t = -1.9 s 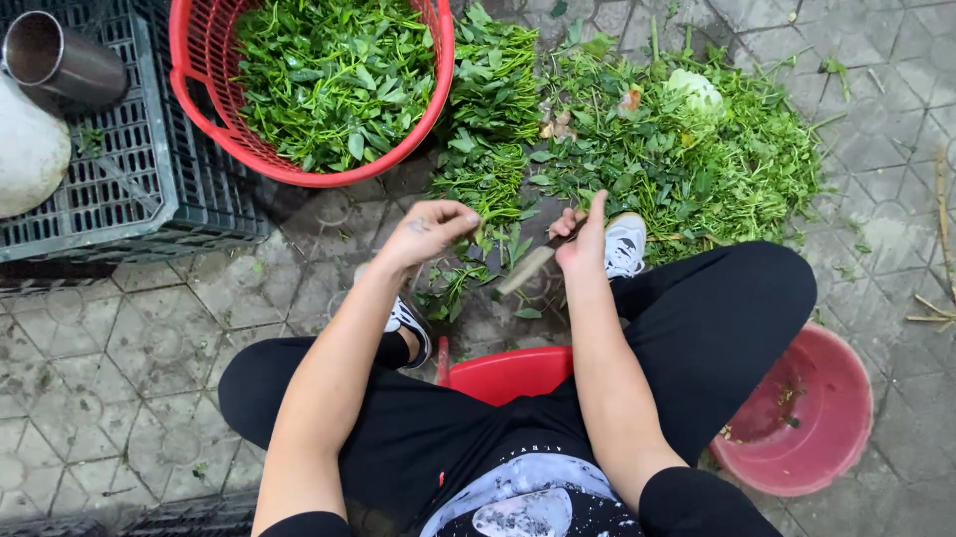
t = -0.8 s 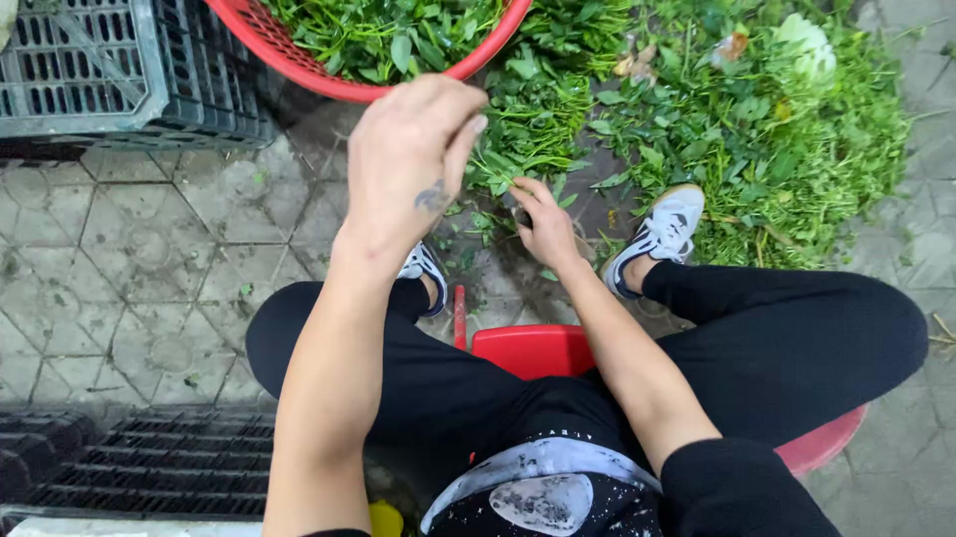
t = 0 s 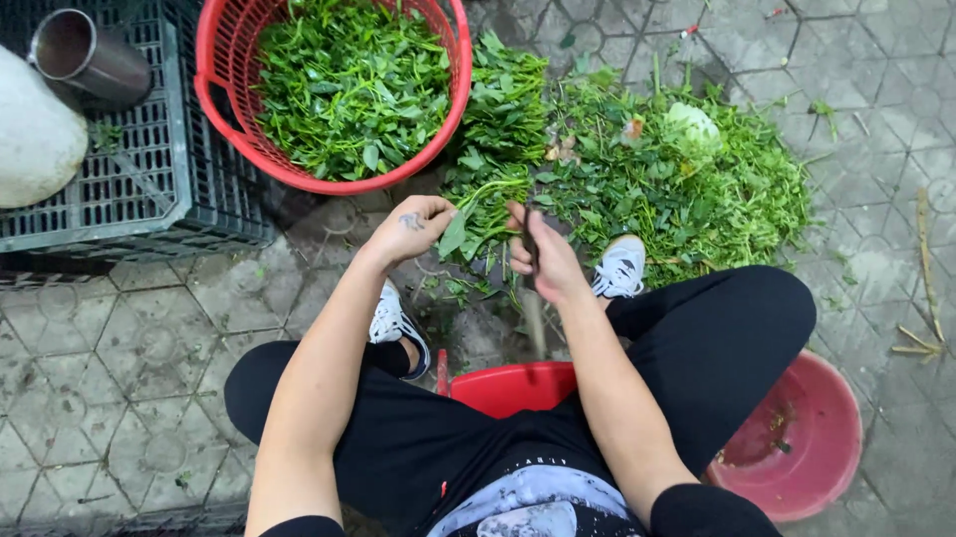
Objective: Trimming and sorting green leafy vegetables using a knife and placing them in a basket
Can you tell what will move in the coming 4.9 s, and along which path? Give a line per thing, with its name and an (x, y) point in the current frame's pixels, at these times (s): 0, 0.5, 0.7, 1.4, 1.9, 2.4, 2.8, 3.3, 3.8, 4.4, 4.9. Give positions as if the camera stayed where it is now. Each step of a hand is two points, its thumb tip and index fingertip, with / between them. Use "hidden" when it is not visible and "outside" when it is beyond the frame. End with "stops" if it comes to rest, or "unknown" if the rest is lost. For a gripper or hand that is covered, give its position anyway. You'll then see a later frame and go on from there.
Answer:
knife with dark blade and wooden handle: (530, 280) (521, 285) (539, 266) (521, 307) (546, 268) (527, 285) (534, 277) (485, 295) (524, 308) (524, 279) (526, 270)
leafy green sprig: (472, 216) (489, 229) (486, 244) hidden hidden hidden hidden hidden hidden hidden hidden
leafy green sprig: hidden hidden hidden (519, 272) (499, 240) (496, 226) (515, 236) hidden hidden hidden hidden
leafy green sprig: hidden hidden hidden hidden hidden hidden hidden hidden (480, 275) (480, 237) (504, 214)
left hand: (449, 214)/(456, 223) (467, 245)/(480, 224) (468, 251)/(484, 221) (413, 190)/(398, 150) (482, 223)/(486, 217) (489, 232)/(489, 237) (509, 244)/(502, 245) (392, 155)/(373, 123) (415, 166)/(393, 143) (483, 212)/(474, 223) (494, 220)/(499, 216)
right hand: (533, 210)/(509, 202) (522, 209)/(521, 201) (592, 185)/(572, 195) (516, 309)/(525, 302) (521, 235)/(519, 222) (521, 214)/(499, 216) (553, 199)/(537, 205) (487, 300)/(484, 294) (493, 286)/(482, 282) (496, 246)/(486, 231) (514, 207)/(512, 212)

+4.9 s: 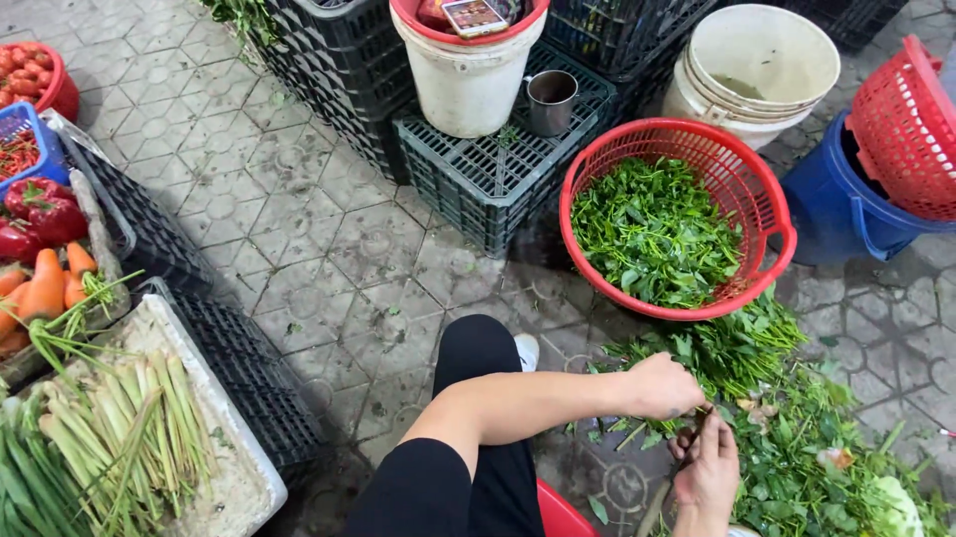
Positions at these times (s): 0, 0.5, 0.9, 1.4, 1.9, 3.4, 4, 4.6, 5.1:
knife with dark blade and wooden handle: (675, 470) (723, 499) (717, 467) (706, 486) (673, 507) (703, 245) (721, 223) (770, 294) (812, 417)
leafy green sprig: (699, 413) (693, 401) (709, 427) (643, 258) hidden hidden hidden hidden hidden
thin green stem: hidden hidden hidden hidden hidden hidden (681, 208) (719, 261) (748, 398)
left hand: (687, 408)/(691, 410) (690, 402)/(678, 397) (709, 426)/(700, 421) (658, 267)/(640, 250) (655, 275)/(671, 235) (661, 479)/(660, 482) (670, 425)/(672, 415) (721, 258)/(709, 255) (741, 395)/(725, 385)
right hand: (715, 417)/(707, 419) (813, 480)/(774, 458) (722, 431)/(717, 428) (775, 486)/(747, 475) (727, 495)/(722, 485) (681, 230)/(684, 230) (692, 211)/(696, 207) (734, 282)/(738, 274) (758, 416)/(759, 407)

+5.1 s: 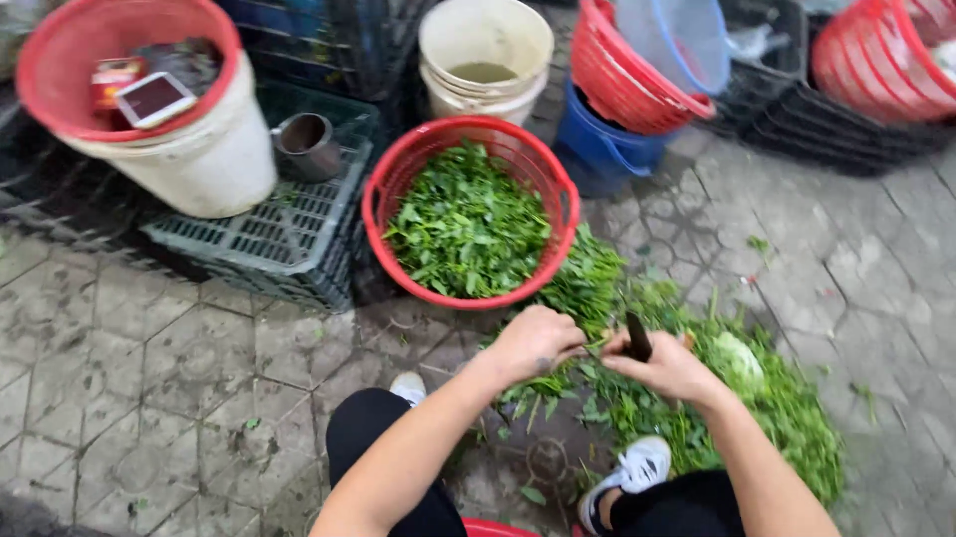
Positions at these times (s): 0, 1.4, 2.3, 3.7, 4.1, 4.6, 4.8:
knife with dark blade and wooden handle: (639, 346) (556, 464) (579, 413) (548, 464) (547, 440) (589, 421) (572, 418)
leafy green sprig: hidden hidden hidden hidden (534, 410) (563, 387) (544, 383)
left hand: (586, 352)/(573, 348) (527, 349)/(530, 321) (543, 361)/(549, 347) (522, 276)/(506, 245) (524, 327)/(524, 300) (553, 384)/(544, 381) (541, 369)/(527, 372)
right hand: (603, 365)/(602, 356) (558, 434)/(549, 440) (559, 399)/(561, 393) (564, 430)/(562, 432) (550, 407)/(548, 410) (581, 389)/(579, 385) (595, 379)/(562, 370)

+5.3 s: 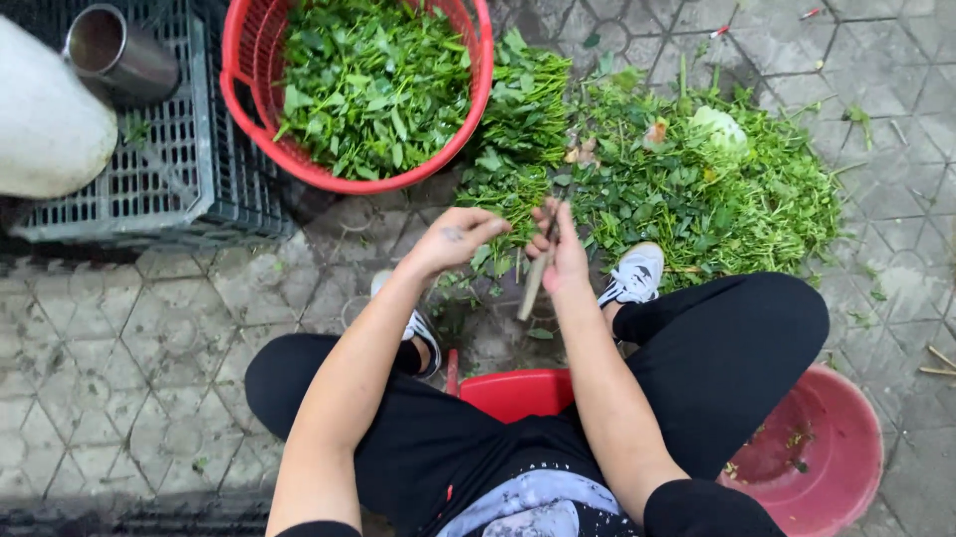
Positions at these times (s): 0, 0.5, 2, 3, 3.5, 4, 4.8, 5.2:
knife with dark blade and wooden handle: (541, 260) (534, 252) (550, 281) (535, 283) (571, 267) (520, 259) (575, 271) (556, 224)
small bunch of long-leaved greens: hidden hidden (510, 257) (510, 229) (495, 277) (462, 221) (468, 225) (491, 248)
left hand: (500, 227)/(505, 233) (500, 214)/(497, 220) (456, 212)/(453, 188) (502, 237)/(487, 244) (512, 239)/(516, 241) (459, 184)/(469, 187) (474, 185)/(488, 188) (507, 210)/(514, 217)
right hand: (561, 204)/(543, 204) (499, 235)/(502, 224) (526, 261)/(528, 257) (525, 232)/(524, 217) (591, 204)/(590, 210) (485, 258)/(488, 244) (555, 218)/(553, 212) (509, 203)/(514, 198)

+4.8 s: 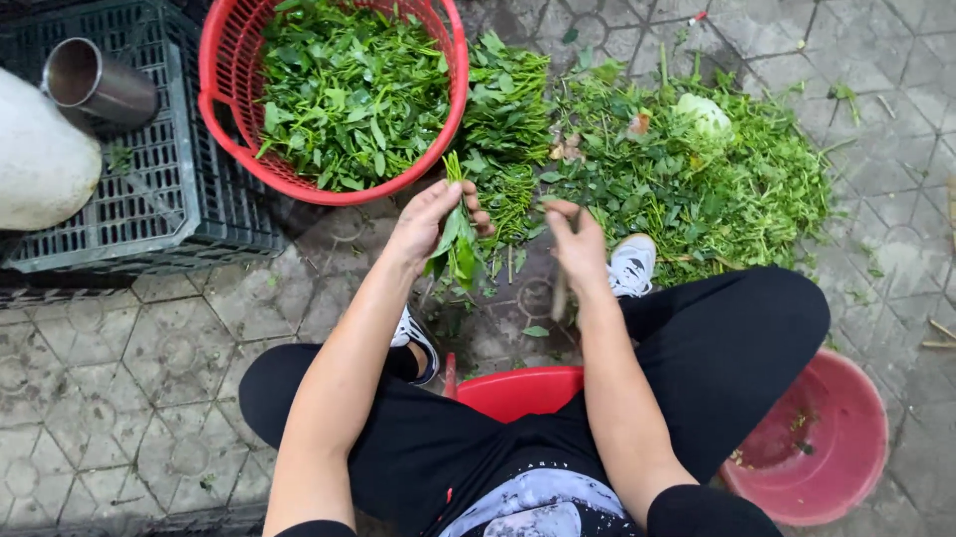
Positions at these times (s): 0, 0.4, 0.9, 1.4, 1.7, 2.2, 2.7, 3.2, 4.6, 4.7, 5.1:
knife with dark blade and wooden handle: (566, 265) (542, 219) (585, 228) (553, 283) (540, 290) (551, 264) (537, 268) (541, 266) (529, 259) (536, 250) (518, 286)
small bunch of long-leaved greens: (456, 227) (478, 249) (485, 210) hidden hidden hidden hidden hidden hidden hidden hidden
leafy green sprig: hidden hidden hidden hidden hidden (514, 242) (497, 250) (495, 244) (502, 218) (506, 216) (485, 225)
left hand: (459, 186)/(473, 188) (491, 209)/(499, 215) (476, 166)/(481, 175) (365, 134)/(340, 105) (382, 161)/(371, 129) (442, 184)/(442, 161) (490, 228)/(491, 237) (483, 238)/(490, 238) (499, 217)/(487, 205) (497, 215)/(489, 208) (477, 226)/(478, 220)
right hand: (542, 213)/(541, 207) (493, 202)/(498, 196) (584, 182)/(583, 187) (568, 247)/(565, 239) (534, 241)/(538, 239) (533, 235)/(530, 234) (549, 203)/(512, 213) (558, 202)/(552, 204) (497, 233)/(500, 233) (508, 220)/(509, 217) (522, 208)/(487, 212)

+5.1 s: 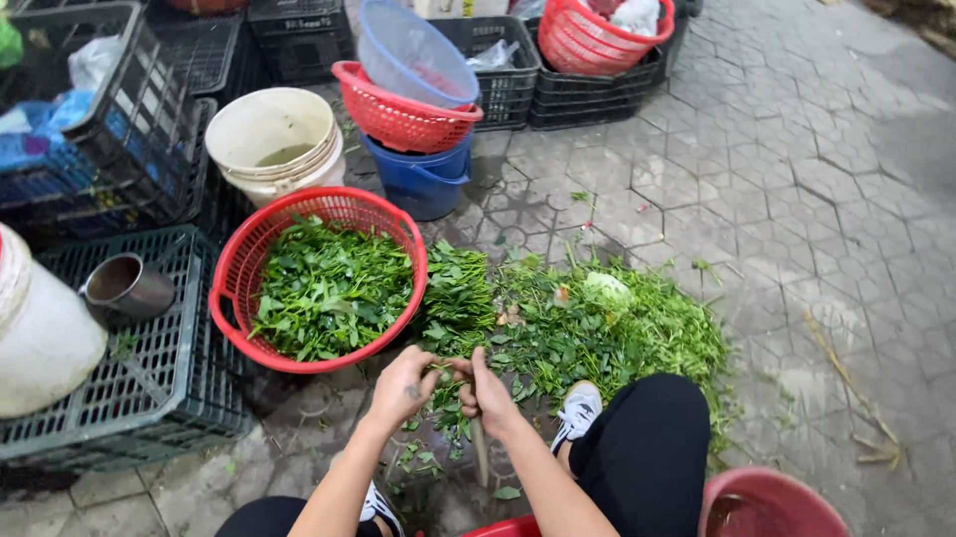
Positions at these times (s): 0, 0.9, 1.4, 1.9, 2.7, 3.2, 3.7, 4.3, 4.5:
knife with dark blade and wooden handle: (476, 425) (481, 422) (484, 422) (478, 422) (509, 322) (527, 317) (514, 317) (514, 394) hidden
leafy green sprig: (444, 373) (446, 366) (372, 291) hidden hidden hidden hidden hidden hidden
left hand: (437, 374)/(438, 370) (448, 352)/(450, 352) (358, 287)/(357, 286) (358, 278)/(329, 251) (320, 336)/(320, 327) (286, 329)/(308, 363) (292, 318)/(316, 330) (265, 308)/(273, 315) (263, 310)/(269, 316)
right hand: (472, 354)/(445, 363) (449, 372)/(448, 365) (478, 385)/(481, 386) (491, 370)/(474, 377) (485, 295)/(474, 294) (505, 288)/(495, 281) (492, 294)/(485, 288) (492, 377)/(490, 377) (493, 404)/(494, 397)

